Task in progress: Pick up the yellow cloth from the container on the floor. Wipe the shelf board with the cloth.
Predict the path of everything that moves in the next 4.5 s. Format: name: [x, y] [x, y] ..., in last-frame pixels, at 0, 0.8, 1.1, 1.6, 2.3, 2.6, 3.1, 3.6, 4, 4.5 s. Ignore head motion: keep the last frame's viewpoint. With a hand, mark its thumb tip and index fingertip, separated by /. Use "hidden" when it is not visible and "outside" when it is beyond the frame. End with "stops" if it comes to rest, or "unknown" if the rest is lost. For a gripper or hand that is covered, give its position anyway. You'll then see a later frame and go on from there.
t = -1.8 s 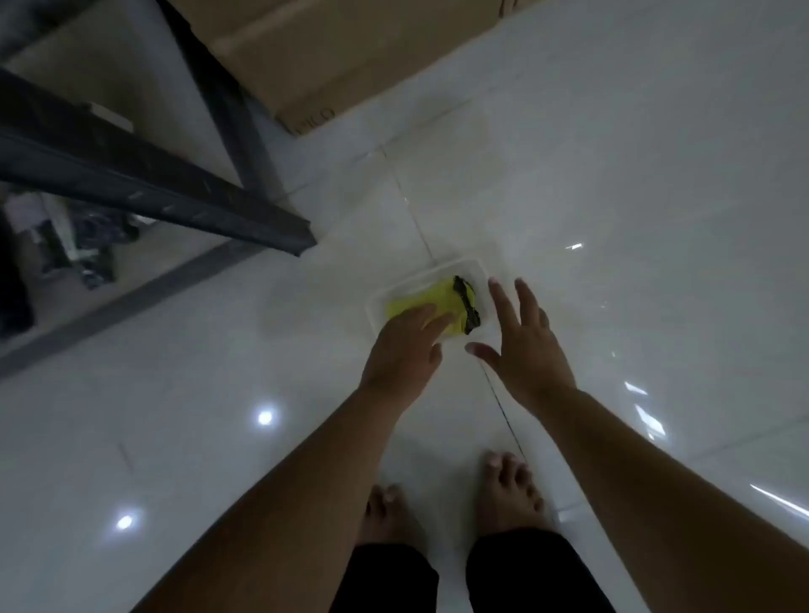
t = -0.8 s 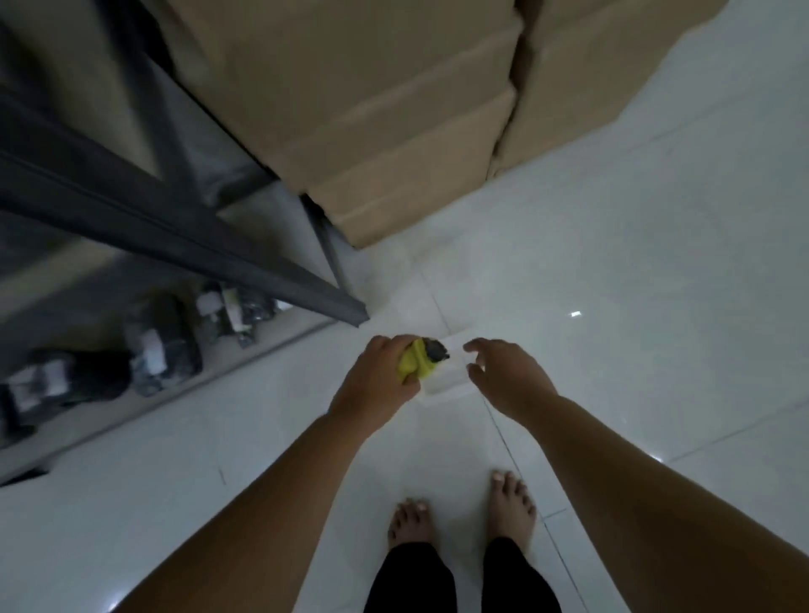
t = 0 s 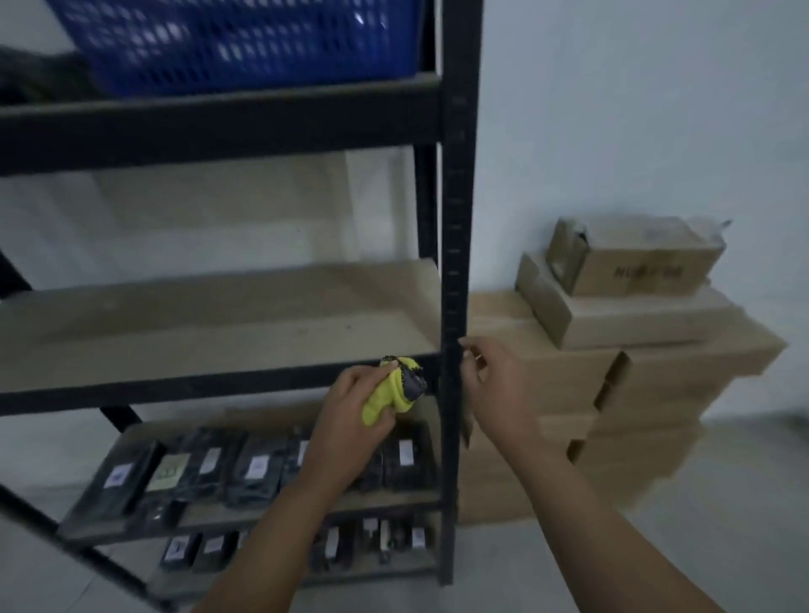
yellow cloth with dark edging: [394, 388] [414, 317] [423, 328] [426, 315] [439, 312] [404, 318] [434, 303] [424, 321] [423, 285] [442, 298]
left hand: [389, 409]/[397, 363] [410, 326]/[418, 295] [426, 338]/[438, 312] [417, 311]/[437, 303] [440, 308]/[450, 300] [403, 317]/[413, 300] [431, 295]/[440, 282] [428, 323]/[438, 307] [422, 279]/[427, 267] [445, 297]/[453, 285]
right hand: [466, 352]/[457, 340] [434, 298]/[473, 251] [437, 300]/[473, 256] [439, 305]/[470, 264] [438, 305]/[468, 264] [438, 306]/[469, 267] [438, 304]/[472, 270] [442, 309]/[475, 277] [437, 304]/[471, 273] [433, 299]/[471, 271]

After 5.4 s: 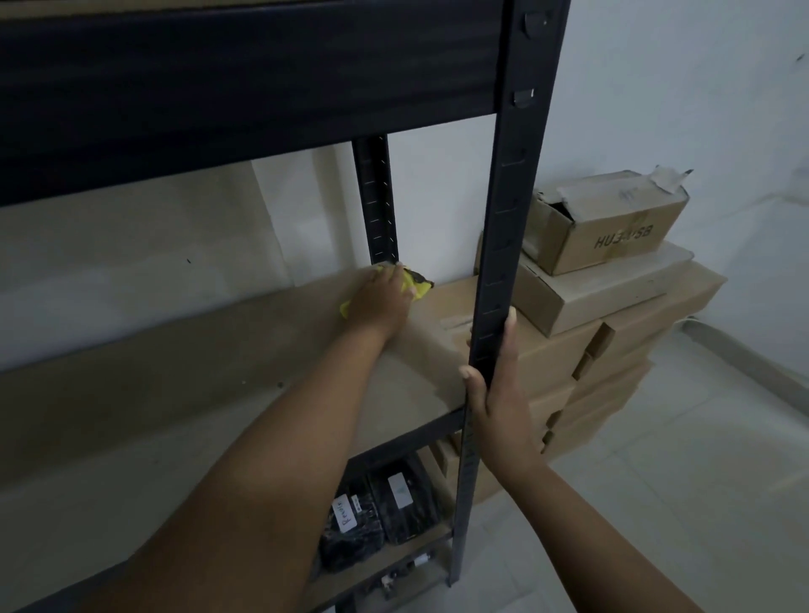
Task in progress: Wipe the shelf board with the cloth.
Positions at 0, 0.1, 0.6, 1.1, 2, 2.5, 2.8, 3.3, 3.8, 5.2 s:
yellow cloth with dark edging: [403, 286] [395, 275] [398, 316] [367, 287] [345, 397] [386, 372] [380, 371] [373, 362] [303, 377] [269, 345]
left hand: [408, 285]/[395, 261] [396, 277]/[384, 255] [406, 320]/[401, 292] [366, 289]/[359, 270] [267, 421]/[263, 378] [247, 439]/[245, 397] [195, 458]/[203, 420] [165, 466]/[184, 445] [146, 471]/[177, 455] [165, 466]/[186, 407]
right hand: [463, 359]/[511, 304] [458, 353]/[506, 300] [463, 356]/[512, 299] [460, 354]/[505, 296] [382, 409]/[357, 376] [386, 353]/[397, 334] [377, 362]/[384, 330] [384, 347]/[376, 330] [305, 377]/[295, 358] [285, 338]/[259, 341]

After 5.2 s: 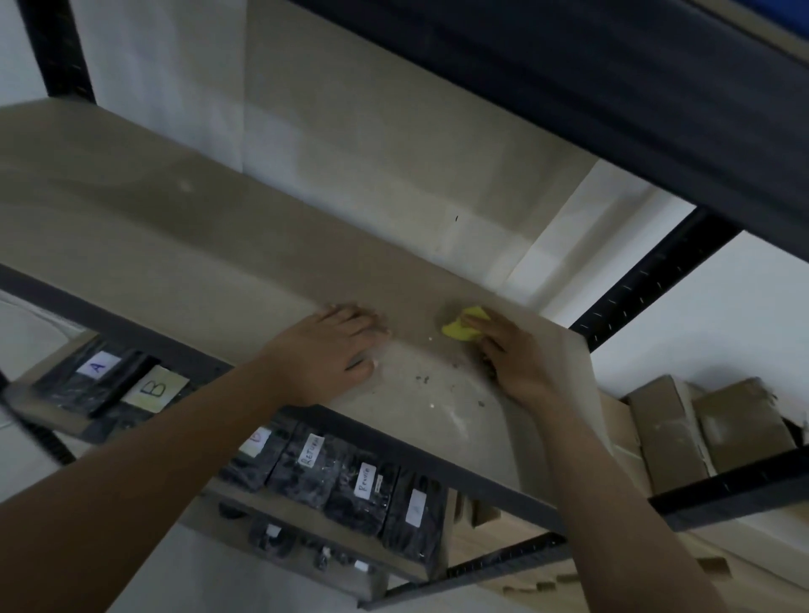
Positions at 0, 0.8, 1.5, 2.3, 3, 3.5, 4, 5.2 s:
yellow cloth with dark edging: [469, 327] [532, 342] [483, 371] [440, 442] [476, 421] [433, 422] [457, 366] [420, 327]
left hand: [377, 359]/[396, 324] [378, 361]/[393, 328] [377, 362]/[393, 329] [375, 359]/[391, 331] [379, 357]/[392, 328] [378, 359]/[390, 327] [378, 361]/[392, 324] [346, 358]/[355, 323]
right hand: [486, 333]/[464, 318] [538, 342]/[528, 325] [485, 374]/[465, 360] [451, 440]/[430, 419] [489, 416]/[470, 392] [468, 396]/[460, 394] [477, 368]/[477, 347] [427, 333]/[416, 310]

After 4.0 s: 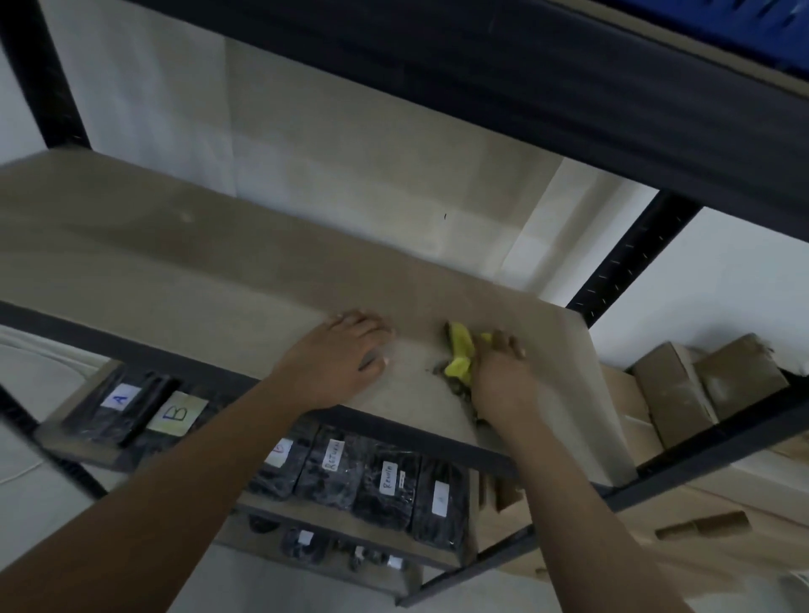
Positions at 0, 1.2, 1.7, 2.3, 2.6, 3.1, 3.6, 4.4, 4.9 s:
yellow cloth with dark edging: [463, 356] [423, 324] [411, 264] [399, 262] [385, 315] [406, 338] [436, 336] [379, 305] [443, 341]
left hand: [387, 358]/[397, 323] [357, 360]/[361, 326] [330, 362]/[341, 333] [313, 367]/[327, 332] [311, 367]/[322, 336] [310, 365]/[327, 333] [312, 363]/[336, 325] [305, 356]/[315, 313] [269, 379]/[294, 303]
right hand: [481, 356]/[479, 336] [430, 328]/[417, 308] [404, 273]/[409, 257] [402, 268]/[401, 253] [393, 313]/[383, 306] [414, 348]/[402, 327] [435, 352]/[442, 316] [390, 312]/[383, 295] [441, 323]/[435, 317]

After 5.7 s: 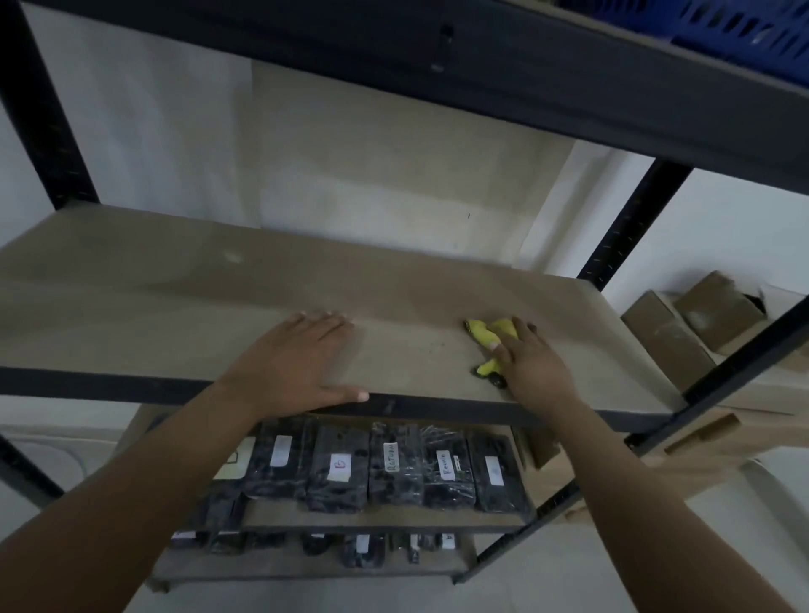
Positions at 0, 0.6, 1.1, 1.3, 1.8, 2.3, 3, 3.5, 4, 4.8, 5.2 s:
yellow cloth with dark edging: [490, 340] [413, 329] [442, 303] [400, 333] [450, 282] [457, 277] [399, 267] [371, 309] [437, 282] [374, 351] [455, 319]
left hand: [369, 394]/[358, 314] [369, 395]/[355, 320] [368, 392]/[354, 319] [369, 392]/[355, 317] [362, 390]/[321, 343] [363, 389]/[322, 341] [364, 390]/[323, 343] [364, 392]/[326, 344] [303, 382]/[297, 311] [280, 381]/[288, 306] [279, 378]/[283, 303]
right hand: [500, 338]/[497, 321] [414, 333]/[405, 315] [440, 312]/[442, 288] [403, 333]/[395, 316] [450, 286]/[450, 275] [457, 281]/[451, 277] [400, 268]/[390, 262] [371, 309]/[352, 308] [427, 301]/[430, 275] [391, 363]/[377, 342] [436, 318]/[458, 305]

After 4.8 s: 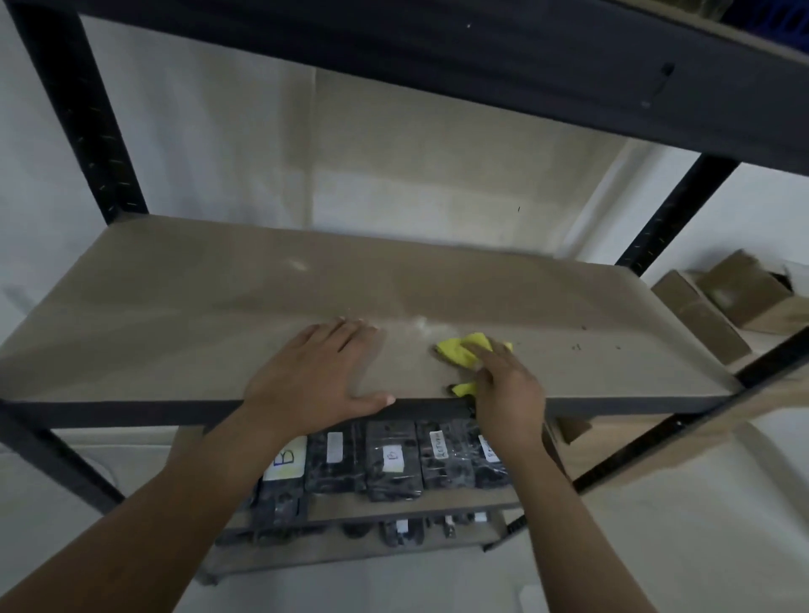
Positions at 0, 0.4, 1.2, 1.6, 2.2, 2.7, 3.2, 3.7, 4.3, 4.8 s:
yellow cloth with dark edging: [466, 355] [520, 314] [420, 354] [482, 311] [460, 362] [490, 358] [419, 266] [448, 262] [386, 248] [385, 301]
left hand: [395, 394]/[382, 316] [393, 390]/[375, 313] [398, 400]/[375, 321] [396, 396]/[375, 319] [392, 412]/[369, 326] [394, 410]/[371, 325] [396, 402]/[372, 320] [395, 396]/[366, 313] [393, 393]/[363, 311] [388, 398]/[363, 312]
right hand: [487, 366]/[466, 346] [506, 315]/[519, 300] [421, 353]/[403, 347] [476, 295]/[458, 291] [467, 353]/[447, 355] [479, 390]/[482, 343] [407, 286]/[408, 256] [437, 278]/[444, 259] [398, 254]/[382, 238] [404, 312]/[381, 299]

